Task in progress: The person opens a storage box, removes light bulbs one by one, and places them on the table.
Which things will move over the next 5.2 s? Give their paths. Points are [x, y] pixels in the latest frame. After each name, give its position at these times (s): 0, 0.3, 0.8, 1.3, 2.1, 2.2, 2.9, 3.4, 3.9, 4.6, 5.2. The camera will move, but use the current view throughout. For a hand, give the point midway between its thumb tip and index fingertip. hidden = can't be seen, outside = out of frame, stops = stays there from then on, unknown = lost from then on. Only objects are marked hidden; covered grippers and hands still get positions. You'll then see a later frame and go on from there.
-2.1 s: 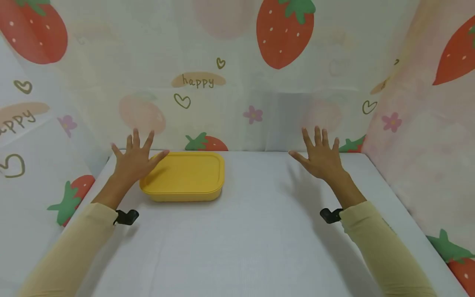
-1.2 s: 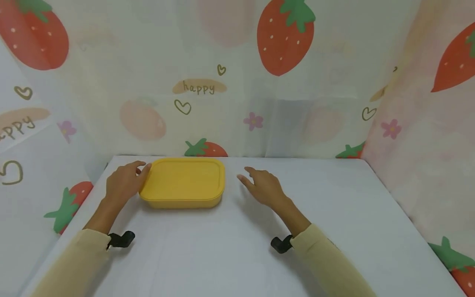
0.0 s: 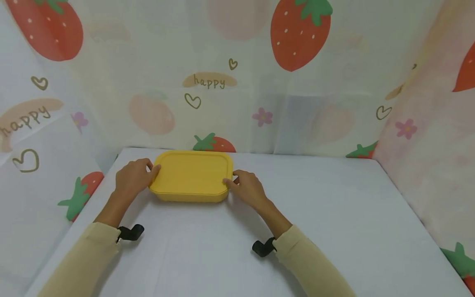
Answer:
yellow plastic box lid: [191, 173] [192, 173] [193, 173] [196, 172] [206, 187] [208, 191] [217, 211] [218, 226] [215, 239] [213, 243] [214, 244]
left hand: [158, 169] [158, 167] [156, 165] [158, 165] [167, 181] [168, 184] [175, 202] [174, 216] [171, 226] [172, 229] [174, 230]
right hand: [226, 176] [226, 176] [229, 175] [234, 176] [247, 187] [249, 190] [259, 206] [262, 216] [260, 227] [256, 236] [257, 240]

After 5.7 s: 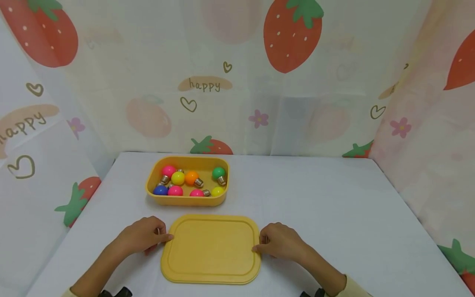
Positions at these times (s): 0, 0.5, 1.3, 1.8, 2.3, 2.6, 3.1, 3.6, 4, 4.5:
left hand: [171, 234] [160, 204] [145, 167] [151, 162] [156, 160] [157, 163] stops
right hand: [255, 243] [254, 243] [232, 206] [217, 186] [210, 174] [206, 175] [204, 179] [196, 188] stops

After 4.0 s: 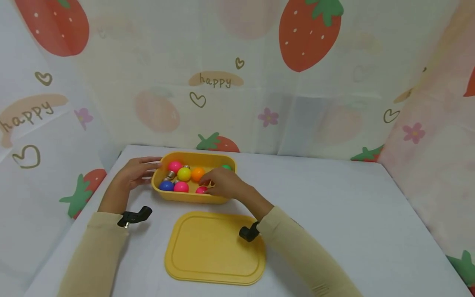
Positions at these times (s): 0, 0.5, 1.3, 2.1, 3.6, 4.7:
pink light bulb: [202, 191] [202, 190] [202, 190] [205, 184] [242, 167] [263, 167]
right hand: [202, 187] [202, 188] [201, 188] [202, 182] [239, 162] [259, 162]

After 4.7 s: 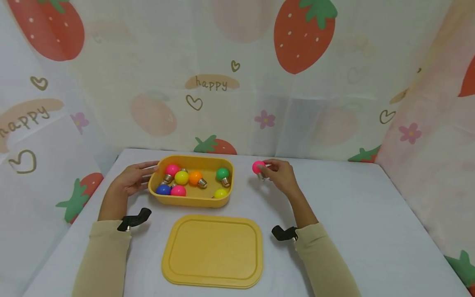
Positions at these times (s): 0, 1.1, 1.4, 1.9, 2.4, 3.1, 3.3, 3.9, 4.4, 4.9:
pink light bulb: [260, 169] [263, 177] stops
right hand: [256, 164] [259, 172] [260, 173] [260, 174] [260, 173] [262, 171] [263, 170] [263, 166] [257, 163] [246, 165]

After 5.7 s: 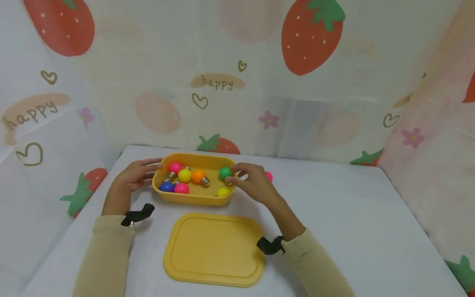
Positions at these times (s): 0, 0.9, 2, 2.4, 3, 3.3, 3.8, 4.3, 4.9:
orange light bulb: [200, 177] [200, 177] [197, 176] [198, 178] [199, 177] [200, 174] [208, 171] [217, 171] [233, 172]
right hand: [226, 174] [202, 172] [195, 175] [197, 175] [198, 173] [198, 171] [205, 167] [215, 167] [230, 167]

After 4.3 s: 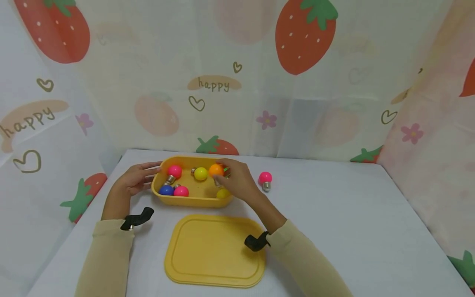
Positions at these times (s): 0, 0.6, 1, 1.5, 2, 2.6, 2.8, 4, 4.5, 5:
orange light bulb: [216, 172] [232, 173] [243, 171] [250, 170] [258, 166] [276, 165] [280, 169] [278, 180] stops
right hand: [213, 168] [228, 168] [239, 166] [246, 164] [255, 161] [272, 160] [275, 164] [274, 174] [274, 174] [279, 168]

